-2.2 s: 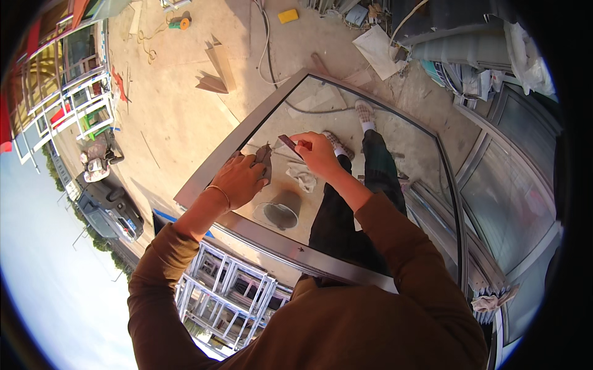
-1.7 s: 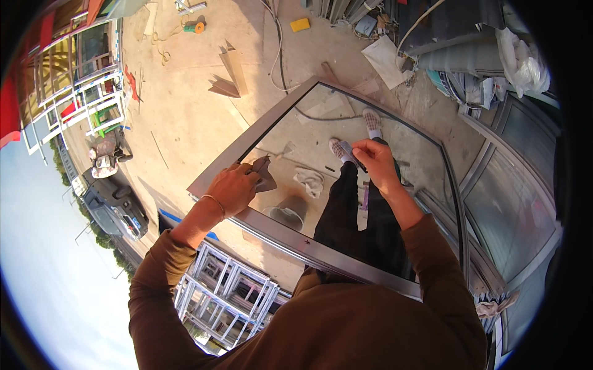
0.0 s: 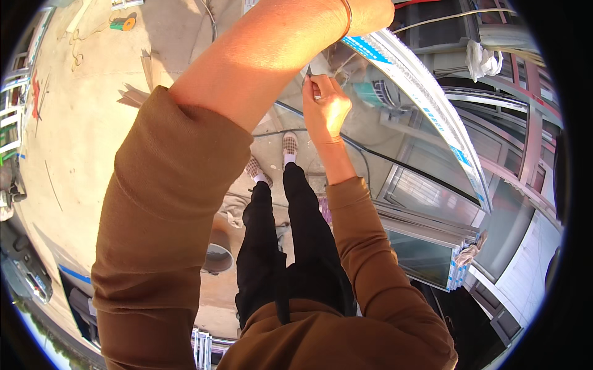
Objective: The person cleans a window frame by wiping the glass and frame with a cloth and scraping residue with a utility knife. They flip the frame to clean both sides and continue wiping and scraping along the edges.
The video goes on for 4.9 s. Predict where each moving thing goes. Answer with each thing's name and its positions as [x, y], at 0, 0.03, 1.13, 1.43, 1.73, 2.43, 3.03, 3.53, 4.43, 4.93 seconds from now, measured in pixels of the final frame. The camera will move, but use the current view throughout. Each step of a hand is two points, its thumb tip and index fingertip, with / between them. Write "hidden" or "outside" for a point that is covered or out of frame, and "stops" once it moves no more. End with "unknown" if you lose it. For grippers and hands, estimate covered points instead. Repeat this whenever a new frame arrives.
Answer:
aluminum-framed glass window: [371, 120] [369, 120] [371, 110] [374, 111] [389, 120] [393, 123] [370, 84] [370, 82] [374, 76] [377, 78]
gray wiping cloth: hidden hidden hidden hidden hidden hidden [311, 33] [326, 44] [291, 79] [305, 69]
left hand: [375, 5]/[360, 3] [375, 4]/[361, 2] [371, 6]/outside [368, 5]/outside [367, 6]/outside [367, 11]/outside [344, 58]/[311, 42] [357, 66]/[325, 45] [297, 77]/[286, 72] [325, 74]/[306, 65]
right hand: [308, 81]/[310, 82] [307, 79]/[309, 81] [302, 66]/[301, 75] [301, 64]/[301, 75] [314, 82]/[314, 90] [492, 69]/[488, 71] [481, 75]/[471, 68] [478, 72]/[469, 51] [481, 76]/[476, 62] [480, 79]/[474, 67]

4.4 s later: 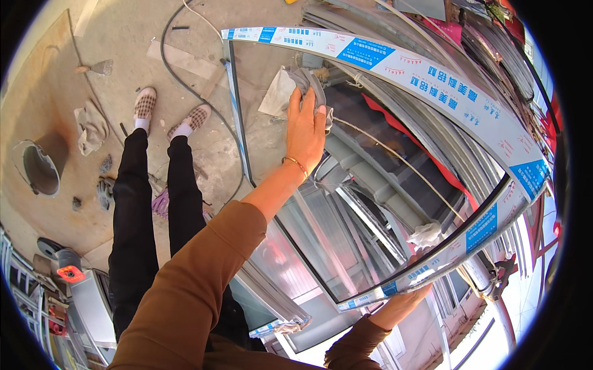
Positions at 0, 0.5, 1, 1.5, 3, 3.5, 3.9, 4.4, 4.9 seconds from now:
aluminum-framed glass window: [343, 157] [345, 162] [346, 163] [344, 161] [353, 172] [344, 162] [400, 204] [420, 197] [405, 223]
gray wiping cloth: [310, 97] [345, 116] [354, 118] [386, 135] [334, 114] [281, 25] [458, 61] [445, 109] [359, 189]
utility knife blade: hidden hidden hidden hidden hidden [419, 250] [429, 249] [423, 267] [402, 286]
left hand: [322, 105]/[314, 85] [355, 145]/[352, 115] [356, 154]/[361, 115] [378, 172]/[419, 149] [342, 121]/[335, 99] [294, 8]/outside [462, 65]/[454, 57] [454, 90]/[446, 98] [370, 172]/[348, 176]
right hand: [430, 258]/[433, 245] [427, 259]/[429, 246] [430, 254]/[433, 242] [432, 255]/[433, 243] [433, 255]/[429, 255] [427, 251]/[420, 255] [430, 253]/[430, 254] [427, 276]/[421, 276] [406, 293]/[400, 296]

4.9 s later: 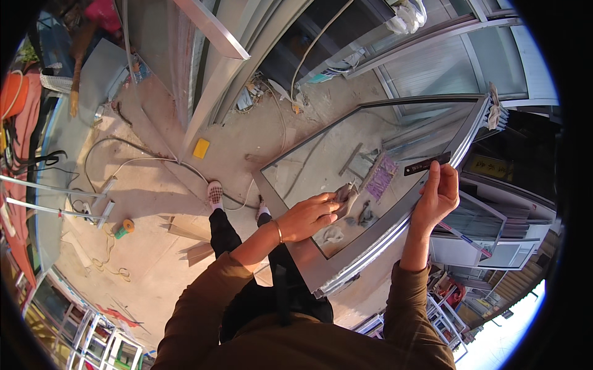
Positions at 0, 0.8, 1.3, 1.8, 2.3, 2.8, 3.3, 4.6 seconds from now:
aluminum-framed glass window: [366, 176] [363, 183] [359, 196] [358, 206] [356, 207] [354, 205] [352, 204] [344, 197]
gray wiping cloth: [344, 198] [304, 194] [302, 198] [273, 178] [282, 200] [281, 198] [283, 197] [276, 222]
utility knife blade: [427, 164] [436, 220] [442, 238] [450, 266] [449, 272] [449, 270] [450, 267] [456, 233]
left hand: [332, 215]/[337, 205] [301, 203]/[300, 201] [303, 208]/[299, 205] [276, 186]/[273, 185] [282, 208]/[279, 205] [277, 207]/[277, 205] [280, 207]/[282, 203] [278, 196]/[287, 204]
right hand: [435, 163]/[435, 166] [444, 221]/[441, 222] [450, 243]/[449, 239] [456, 269]/[456, 264] [453, 275]/[453, 271] [447, 273]/[452, 272] [454, 269]/[455, 267] [461, 237]/[465, 231]

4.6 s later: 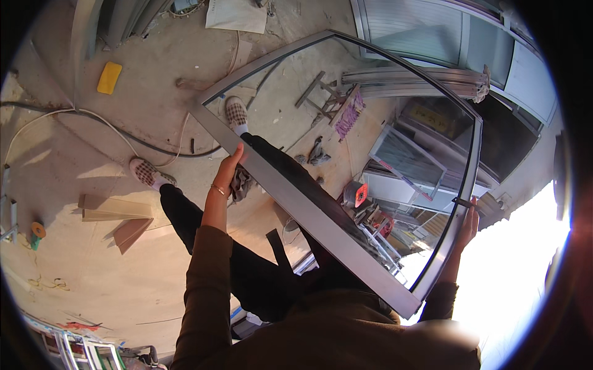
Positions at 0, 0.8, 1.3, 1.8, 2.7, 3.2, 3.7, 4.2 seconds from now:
aluminum-framed glass window: [352, 148] [321, 131] [312, 116] [303, 117] [302, 112] [298, 111] [301, 113] [303, 113]
gray wiping cloth: [241, 183] [254, 189] [256, 194] stops
utility knife blade: [464, 203] [305, 135] [241, 131] [230, 120] [215, 106] [222, 100] [215, 108] [220, 104]
left hand: [240, 144]/[251, 153] [250, 154]/[255, 156] [250, 157]/[256, 160] stops
right hand: [472, 209]/[471, 202] [307, 133]/[307, 131] [247, 129]/[248, 128] [232, 120]/[234, 118] [216, 106]/[215, 103] [226, 100]/[225, 99] [218, 108]/[218, 105] [219, 107]/[217, 104]

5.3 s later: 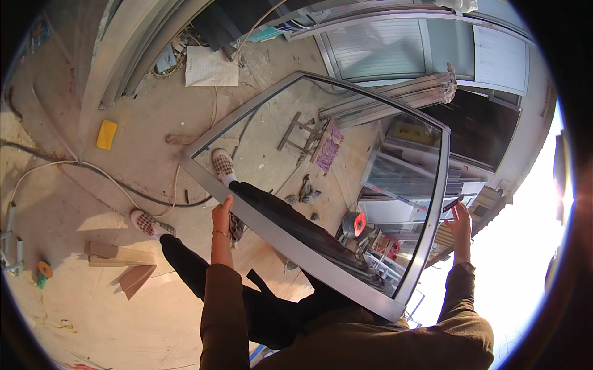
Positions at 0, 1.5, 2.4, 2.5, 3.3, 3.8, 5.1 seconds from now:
aluminum-framed glass window: [334, 171] [361, 186] [358, 194] [359, 196] [351, 205] [354, 199] [301, 200]
gray wiping cloth: [235, 228] [394, 252] [347, 248] [337, 243] [383, 268] [356, 257] [234, 190]
utility knife blade: [452, 204] [444, 190] [440, 200] [440, 200] [434, 203] [439, 203] hidden
left hand: [229, 194]/[235, 200] [387, 270]/[396, 244] [346, 274]/[357, 246] [334, 267]/[344, 238] [371, 292]/[386, 258] [350, 279]/[364, 253] [242, 193]/[231, 192]
right hand: [462, 204]/[459, 201] [450, 193]/[448, 189] [446, 205]/[445, 197] [447, 207]/[445, 196] [443, 209]/[440, 203] [445, 208]/[442, 198] [430, 234]/[424, 228]

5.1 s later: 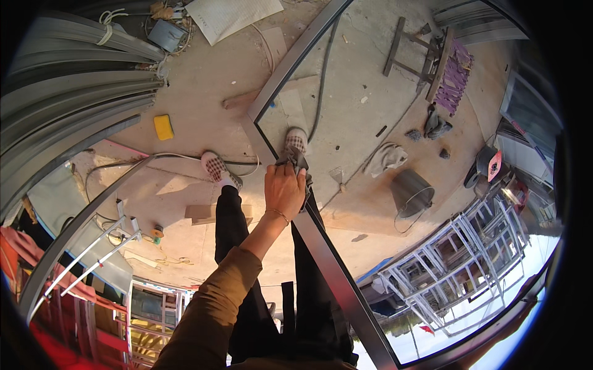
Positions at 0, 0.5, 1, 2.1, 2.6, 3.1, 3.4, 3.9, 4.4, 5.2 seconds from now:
aluminum-framed glass window: [408, 162] [427, 146] [437, 137] [530, 216] hidden hidden hidden hidden hidden hidden
gray wiping cloth: [295, 168] [271, 135] [450, 204] [435, 319] outside hidden hidden hidden hidden hidden
utility knife blade: hidden hidden hidden [534, 287] hidden hidden hidden [321, 306] [444, 227] [401, 254]
left hand: [305, 173]/[293, 170] [282, 142]/[270, 133] [446, 237]/[467, 203] [424, 326]/[450, 316] outside unknown

